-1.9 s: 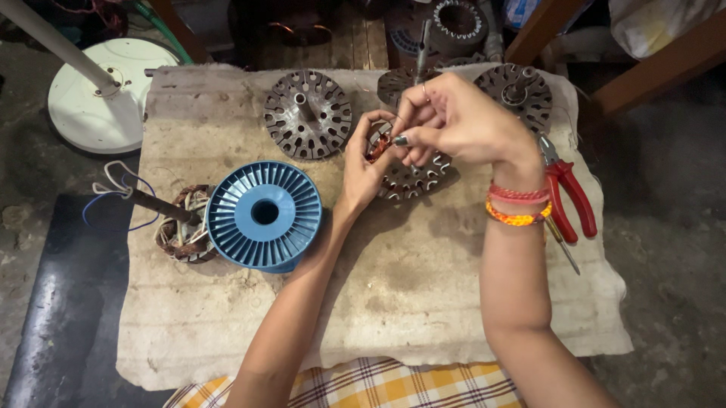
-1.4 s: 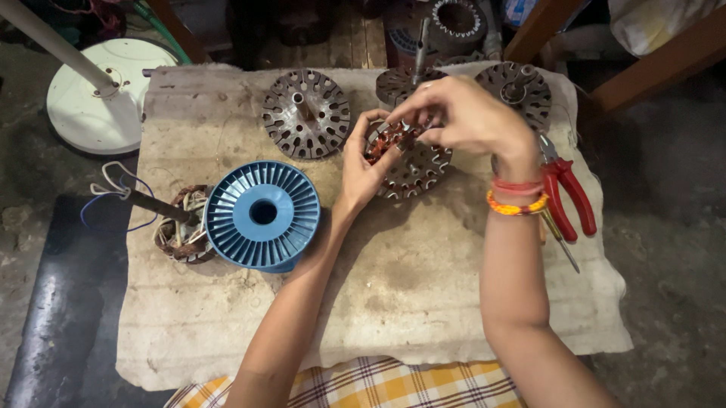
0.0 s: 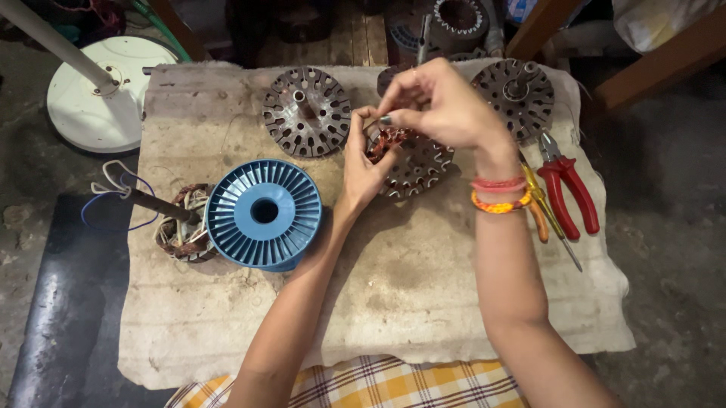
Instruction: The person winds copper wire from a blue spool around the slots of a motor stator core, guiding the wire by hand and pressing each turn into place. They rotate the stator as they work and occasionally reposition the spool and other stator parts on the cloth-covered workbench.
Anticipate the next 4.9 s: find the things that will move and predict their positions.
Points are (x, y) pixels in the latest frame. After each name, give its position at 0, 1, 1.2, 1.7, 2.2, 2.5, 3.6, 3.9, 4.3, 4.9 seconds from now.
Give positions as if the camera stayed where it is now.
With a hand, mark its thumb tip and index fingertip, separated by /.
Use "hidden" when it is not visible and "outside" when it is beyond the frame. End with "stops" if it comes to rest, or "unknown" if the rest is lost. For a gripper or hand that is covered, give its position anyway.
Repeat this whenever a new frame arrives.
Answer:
left hand: (396, 147)/(379, 112) (401, 147)/(396, 116) (400, 146)/(396, 116) (397, 144)/(395, 116) (380, 134)/(393, 114) (381, 134)/(393, 114) (386, 141)/(383, 124) (388, 140)/(385, 112) (399, 148)/(395, 114) (403, 146)/(395, 116)
right hand: (389, 120)/(380, 113) (430, 141)/(404, 120) (425, 142)/(403, 123) (417, 137)/(406, 123) (408, 109)/(399, 100) (405, 107)/(396, 99) (362, 119)/(353, 114) (376, 149)/(360, 114) (389, 141)/(374, 126) (423, 106)/(412, 101)

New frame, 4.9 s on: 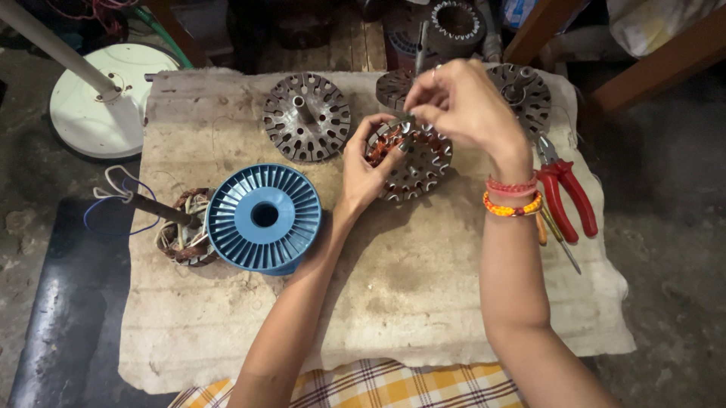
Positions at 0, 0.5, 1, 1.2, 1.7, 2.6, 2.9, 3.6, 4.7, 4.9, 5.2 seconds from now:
left hand: (401, 150)/(393, 121) (402, 150)/(394, 120) (397, 151)/(377, 115) (399, 148)/(375, 108) (399, 150)/(378, 113) (400, 150)/(395, 117) (400, 151)/(395, 119) (394, 151)/(380, 121) (401, 150)/(385, 116) (401, 151)/(392, 116) (399, 151)/(395, 121)
right hand: (421, 111)/(410, 105) (406, 98)/(399, 94) (371, 97)/(369, 94) (366, 101)/(368, 97) (382, 130)/(360, 103) (411, 112)/(402, 110) (406, 95)/(393, 89) (408, 162)/(392, 160) (423, 137)/(418, 125) (422, 110)/(412, 97) (406, 104)/(404, 95)

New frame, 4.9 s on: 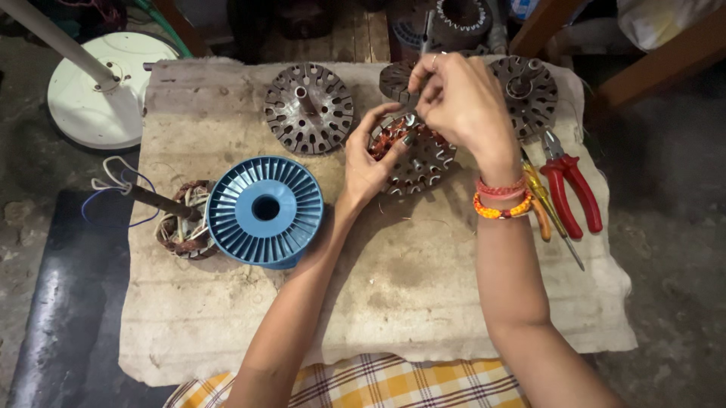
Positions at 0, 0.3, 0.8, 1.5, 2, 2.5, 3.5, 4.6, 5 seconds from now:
left hand: (404, 144)/(396, 108) (402, 145)/(399, 113) (404, 145)/(399, 112) (404, 141)/(382, 104) (405, 144)/(384, 103) (378, 153)/(378, 94) (400, 139)/(397, 110) (416, 152)/(385, 107) (416, 178)/(396, 107)
right hand: (427, 103)/(416, 89) (410, 96)/(408, 87) (407, 83)/(396, 70) (419, 162)/(415, 151) (494, 141)/(484, 139) (426, 126)/(441, 104) (415, 99)/(410, 87) (498, 144)/(488, 122) (505, 139)/(501, 115)

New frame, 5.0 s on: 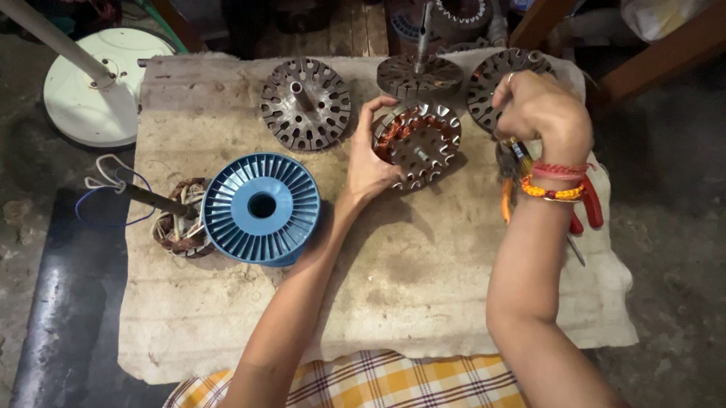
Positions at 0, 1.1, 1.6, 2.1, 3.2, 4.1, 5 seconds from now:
left hand: (415, 174)/(395, 101) (400, 134)/(401, 107) (400, 134)/(394, 107) (401, 134)/(383, 112) (401, 135)/(401, 105) (401, 137)/(396, 105) (403, 133)/(384, 105)
right hand: (505, 133)/(501, 109) (431, 102)/(416, 84) (410, 87)/(393, 65) (401, 95)/(383, 74) (466, 118)/(460, 93) (419, 88)/(416, 72) (412, 113)/(404, 99)

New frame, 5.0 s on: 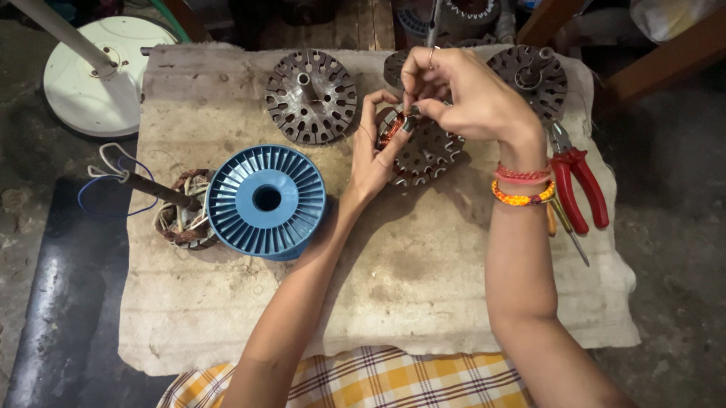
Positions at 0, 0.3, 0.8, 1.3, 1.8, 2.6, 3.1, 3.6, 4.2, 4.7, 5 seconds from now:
right hand: (420, 108)/(412, 93) (414, 96)/(410, 82) (432, 118)/(423, 99) (511, 132)/(504, 115) (453, 97)/(456, 66) (428, 77)/(424, 59) (429, 76)/(413, 65) (428, 94)/(416, 81) (431, 101)/(423, 89) (416, 104)/(409, 93) (430, 111)/(423, 101)

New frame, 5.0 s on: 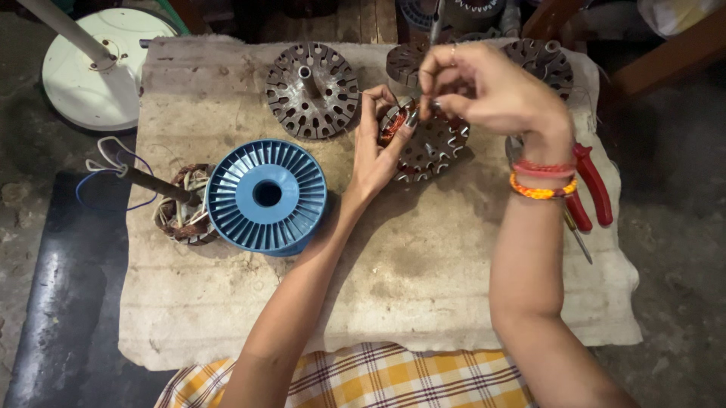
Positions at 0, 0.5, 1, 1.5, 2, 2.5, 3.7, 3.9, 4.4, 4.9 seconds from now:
left hand: (410, 123)/(391, 93) (419, 132)/(411, 87) (417, 131)/(412, 93) (417, 130)/(412, 94) (414, 130)/(409, 93) (415, 126)/(393, 95) (415, 126)/(395, 90) (415, 127)/(396, 92) (426, 136)/(397, 88) (428, 170)/(405, 91)
right hand: (434, 105)/(427, 95) (501, 129)/(499, 109) (482, 95)/(475, 67) (444, 107)/(435, 74) (442, 72)/(431, 50) (419, 75)/(397, 53) (431, 104)/(404, 87) (473, 127)/(431, 111) (535, 118)/(503, 97) (510, 108)/(501, 70)

